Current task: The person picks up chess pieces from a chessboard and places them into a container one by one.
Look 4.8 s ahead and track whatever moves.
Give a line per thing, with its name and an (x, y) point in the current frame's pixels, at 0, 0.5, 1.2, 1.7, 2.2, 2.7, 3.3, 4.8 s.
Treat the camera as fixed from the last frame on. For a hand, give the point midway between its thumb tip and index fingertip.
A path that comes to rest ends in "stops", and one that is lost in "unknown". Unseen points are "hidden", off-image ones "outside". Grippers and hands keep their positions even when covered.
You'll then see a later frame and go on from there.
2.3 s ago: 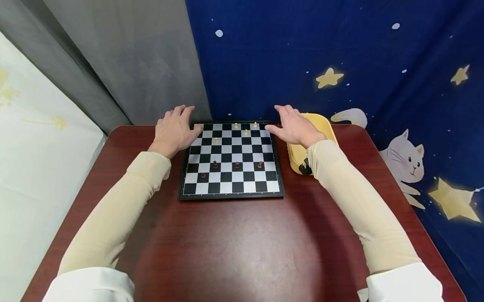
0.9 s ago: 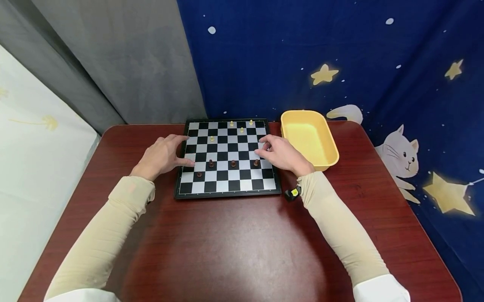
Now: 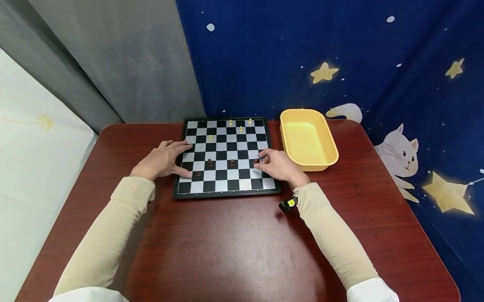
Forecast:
dark brown chess pawn: (256, 162) (256, 162) (256, 162) (255, 162) (254, 161) (255, 152) (261, 138) (285, 145)
right hand: (253, 161) (252, 165) (251, 163) (251, 163) (251, 161) (252, 155) (258, 142) (299, 122)

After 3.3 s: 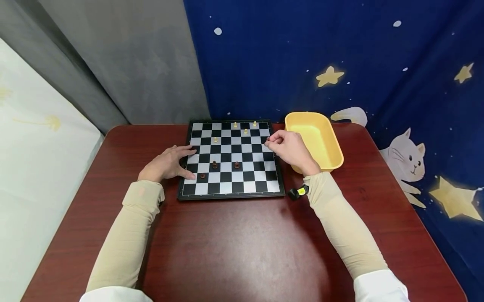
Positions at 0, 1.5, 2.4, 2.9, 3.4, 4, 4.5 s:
dark brown chess pawn: (268, 140) (295, 151) stops
right hand: (263, 144) (305, 125) (311, 127) (294, 129) (276, 133) (259, 141) (248, 147)

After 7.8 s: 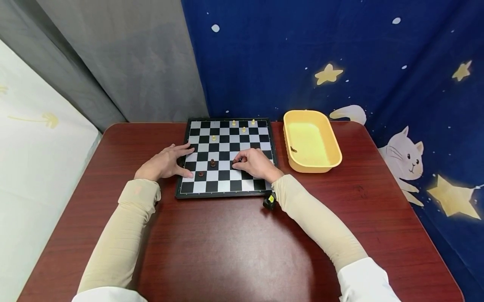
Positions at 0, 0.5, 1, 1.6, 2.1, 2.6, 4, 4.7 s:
dark brown chess pawn: (234, 163) (234, 157) (236, 149) (244, 137) (259, 128) (277, 124) (305, 128) (293, 147)
right hand: (228, 165) (229, 162) (231, 154) (238, 142) (254, 133) (274, 130) (302, 132) (302, 132)

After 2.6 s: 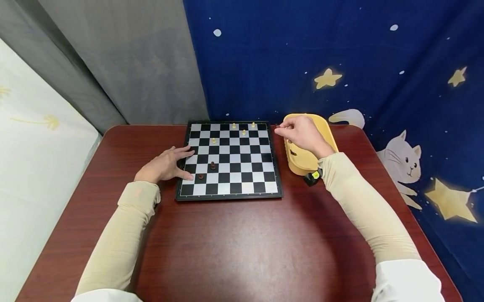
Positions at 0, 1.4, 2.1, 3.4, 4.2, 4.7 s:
dark brown chess pawn: (278, 127) (305, 131) (293, 150) stops
right hand: (274, 132) (302, 135) (301, 135) (267, 137) (248, 143) (237, 150)

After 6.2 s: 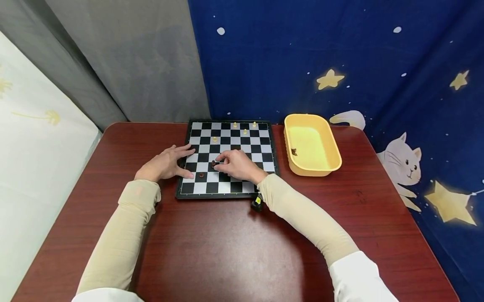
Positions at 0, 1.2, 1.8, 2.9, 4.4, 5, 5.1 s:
taller dark brown chess piece: (213, 164) (213, 164) (214, 163) (219, 154) (253, 139) (272, 137) (277, 136)
right hand: (210, 165) (207, 167) (207, 165) (212, 159) (247, 143) (266, 142) (271, 141)

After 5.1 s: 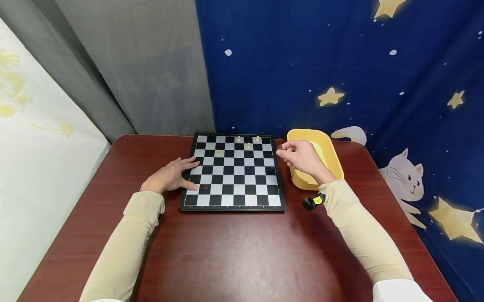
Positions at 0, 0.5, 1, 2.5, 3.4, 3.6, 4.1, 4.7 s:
taller dark brown chess piece: (280, 148) (305, 146) (314, 148) (299, 162) stops
right hand: (274, 153) (299, 151) (309, 153) (306, 156) (278, 160) (270, 161) (255, 163) (233, 172)

